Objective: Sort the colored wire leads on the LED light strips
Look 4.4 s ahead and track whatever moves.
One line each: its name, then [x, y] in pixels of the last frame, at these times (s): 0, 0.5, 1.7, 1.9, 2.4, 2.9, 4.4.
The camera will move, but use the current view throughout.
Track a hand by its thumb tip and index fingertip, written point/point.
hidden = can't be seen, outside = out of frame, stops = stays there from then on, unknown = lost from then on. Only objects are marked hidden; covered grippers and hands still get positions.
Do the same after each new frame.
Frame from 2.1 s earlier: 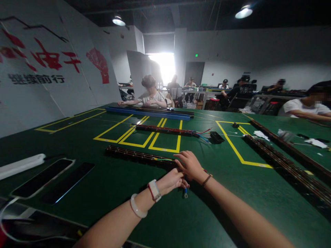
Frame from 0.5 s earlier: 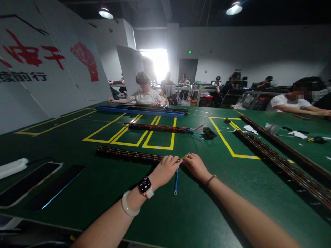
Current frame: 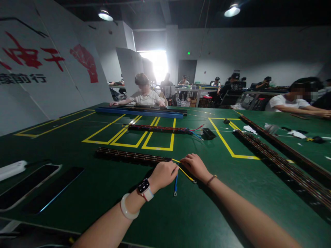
right hand: [182, 163]/[181, 162] [179, 171]/[181, 167] [183, 171]/[179, 170] [185, 168]/[180, 169] [185, 162]/[189, 162] [180, 170]/[177, 168] [180, 170]/[175, 168]

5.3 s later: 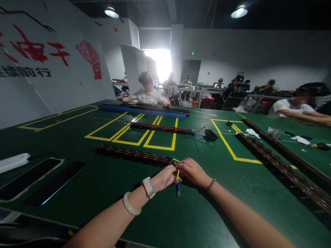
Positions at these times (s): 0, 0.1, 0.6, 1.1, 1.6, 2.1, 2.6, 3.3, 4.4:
left hand: [179, 168]/[182, 169] [179, 168]/[182, 169] [180, 168]/[180, 169] [180, 168]/[181, 170] [179, 168]/[182, 171] [179, 166]/[181, 170] [180, 167]/[182, 174] [181, 169]/[183, 173] [178, 171]/[173, 181]
right hand: [181, 170]/[176, 168] [181, 170]/[177, 168] [180, 171]/[177, 169] [180, 171]/[176, 169] [183, 166]/[181, 165] [184, 169]/[181, 167] [182, 163]/[180, 161] [163, 156]/[162, 156] [186, 163]/[185, 163]

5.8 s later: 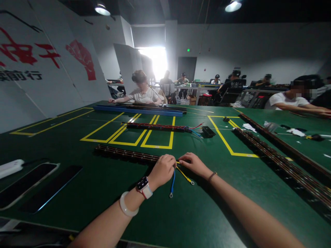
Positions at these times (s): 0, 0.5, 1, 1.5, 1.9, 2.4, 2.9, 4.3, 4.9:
left hand: [173, 167]/[176, 170] [171, 164]/[176, 163] [169, 162]/[175, 161] [181, 167]/[184, 171] [179, 163]/[184, 169] [178, 167]/[182, 168] [177, 164]/[183, 166] [179, 166]/[179, 169] [181, 165]/[180, 170]
right hand: [181, 161]/[180, 162] [172, 174]/[176, 166] [181, 160]/[180, 160] [182, 161]/[182, 164] [179, 166]/[178, 166] [179, 169]/[177, 167] [179, 168]/[179, 162] [179, 173]/[178, 172] [178, 171]/[180, 171]

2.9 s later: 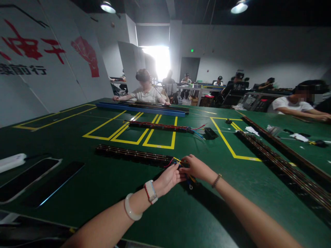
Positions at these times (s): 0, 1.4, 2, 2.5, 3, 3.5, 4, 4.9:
left hand: [179, 164]/[185, 166] [181, 167]/[182, 170] [183, 166]/[183, 171] [183, 165]/[185, 171] [183, 164]/[184, 172] [184, 165]/[186, 173] [182, 167]/[185, 172] [180, 168]/[183, 171]
right hand: [182, 169]/[181, 163] [181, 174]/[180, 172] [180, 172]/[183, 172] [181, 175]/[184, 172] [182, 175]/[187, 174] [183, 172]/[188, 173] [185, 167]/[191, 169] [187, 166]/[190, 168]

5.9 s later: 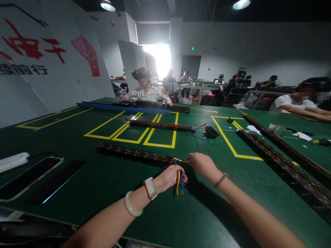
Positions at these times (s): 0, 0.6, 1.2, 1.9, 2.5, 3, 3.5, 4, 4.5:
left hand: [181, 169]/[184, 171] [182, 169]/[184, 172] [182, 166]/[186, 173] [183, 167]/[187, 173] [184, 171]/[188, 172] [184, 170]/[188, 172] [181, 167]/[179, 175] [178, 164]/[175, 168] [177, 161]/[180, 159]
right hand: [189, 162]/[189, 160] [187, 158]/[191, 159] [184, 164]/[181, 164] [181, 162]/[178, 162] [163, 155]/[163, 156] [161, 157]/[162, 158] [187, 157]/[185, 157] [189, 161]/[187, 161] [189, 161]/[187, 161]

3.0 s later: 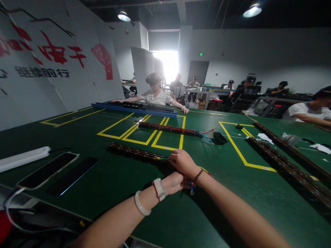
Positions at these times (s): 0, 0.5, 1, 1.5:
left hand: [191, 175]/[196, 177] [189, 172]/[187, 180] [186, 168]/[183, 172] [185, 165]/[188, 163]
right hand: [169, 160]/[170, 161] [195, 162]/[193, 162] [196, 166]/[194, 166] [197, 166]/[194, 165]

